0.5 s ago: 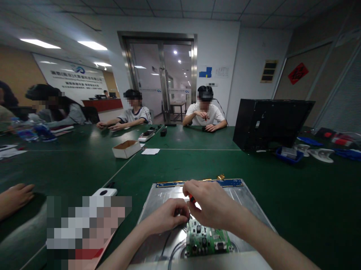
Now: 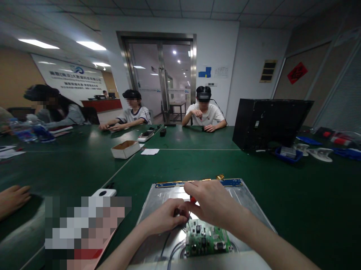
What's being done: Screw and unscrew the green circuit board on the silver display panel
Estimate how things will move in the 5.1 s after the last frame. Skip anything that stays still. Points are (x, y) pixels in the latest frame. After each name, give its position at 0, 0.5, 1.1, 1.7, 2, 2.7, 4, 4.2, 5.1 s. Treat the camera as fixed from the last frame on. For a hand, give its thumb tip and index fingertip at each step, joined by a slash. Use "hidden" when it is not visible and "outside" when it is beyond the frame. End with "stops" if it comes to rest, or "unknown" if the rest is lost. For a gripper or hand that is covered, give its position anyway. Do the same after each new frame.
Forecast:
right hand: (185, 202)/(190, 200) (189, 210)/(183, 203) (190, 208)/(186, 202) (189, 204)/(191, 205) (191, 209)/(190, 205) (190, 204)/(188, 199) (189, 207)/(187, 200) (188, 212)/(189, 206) (191, 202)/(189, 197)

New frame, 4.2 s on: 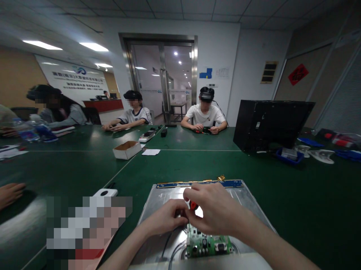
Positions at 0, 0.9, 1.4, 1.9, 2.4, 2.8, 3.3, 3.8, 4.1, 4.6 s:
orange and black screwdriver: (193, 205) (194, 201) (195, 202) (196, 199) (194, 203) (191, 205) (195, 201) (190, 204) stops
right hand: (189, 213)/(190, 207) (192, 203)/(190, 198) (192, 202)/(190, 198) (189, 201)/(194, 197) (192, 205)/(193, 205) (191, 208)/(185, 203) (189, 201)/(193, 199) (190, 210)/(187, 203) (188, 203)/(194, 205) (185, 213)/(190, 204)

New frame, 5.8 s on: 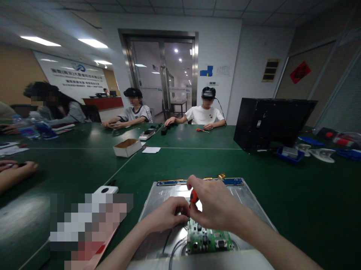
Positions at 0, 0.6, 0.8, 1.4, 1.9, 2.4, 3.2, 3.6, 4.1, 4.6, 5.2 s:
right hand: (194, 205)/(189, 191) (193, 198)/(193, 195) (193, 203)/(190, 196) (191, 204)/(188, 191) (192, 201)/(188, 191) (191, 203)/(188, 194) (190, 201)/(189, 197) (187, 200)/(192, 197) (187, 203)/(190, 196) (188, 204)/(190, 198) (190, 201)/(188, 195)

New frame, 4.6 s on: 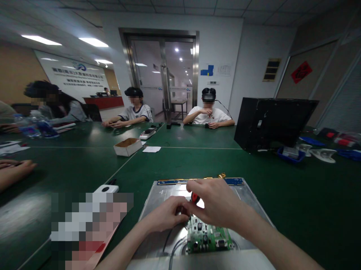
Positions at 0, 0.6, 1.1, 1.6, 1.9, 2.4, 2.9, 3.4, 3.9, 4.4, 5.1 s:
right hand: (188, 203)/(191, 198) (190, 201)/(188, 195) (193, 200)/(186, 193) (194, 201)/(188, 193) (193, 200)/(192, 197) (191, 199)/(192, 195) (193, 198)/(191, 191) (196, 201)/(189, 191) (194, 198)/(189, 190) (195, 200)/(188, 191) (192, 198)/(189, 191)

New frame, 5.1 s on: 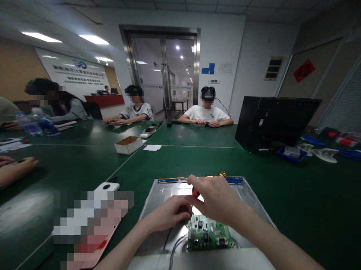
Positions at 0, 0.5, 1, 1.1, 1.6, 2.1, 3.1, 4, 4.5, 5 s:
orange and black screwdriver: (195, 194) (194, 194) (196, 193) (196, 194) (195, 193) (196, 192) (196, 192) (203, 183) (206, 179) (208, 180)
left hand: (188, 218)/(192, 215) (190, 218)/(192, 216) (187, 219)/(192, 217) (187, 219)/(193, 217) (187, 218)/(192, 217) (187, 218)/(193, 216) (187, 218)/(192, 217) (187, 206)/(191, 208) (187, 204)/(193, 202) (183, 200)/(188, 204)
right hand: (193, 196)/(190, 190) (195, 201)/(189, 192) (191, 196)/(191, 189) (190, 197)/(191, 189) (196, 198)/(191, 191) (196, 197)/(191, 188) (193, 196)/(190, 187) (200, 185)/(198, 174) (202, 181)/(200, 170) (203, 182)/(202, 171)

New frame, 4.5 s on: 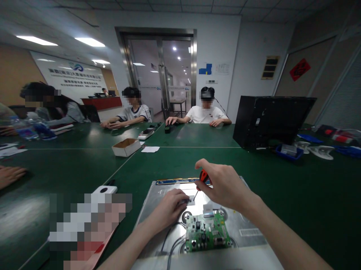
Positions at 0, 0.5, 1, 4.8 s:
orange and black screwdriver: (202, 180) (204, 181) (206, 179) (191, 225)
small dark screw: hidden hidden (185, 202) (177, 202)
left hand: (185, 205)/(191, 203) (181, 201)/(186, 205) (177, 202)/(180, 205) unknown
right hand: (198, 182)/(196, 171) (199, 183)/(198, 171) (201, 181)/(201, 171) (189, 235)/(187, 228)

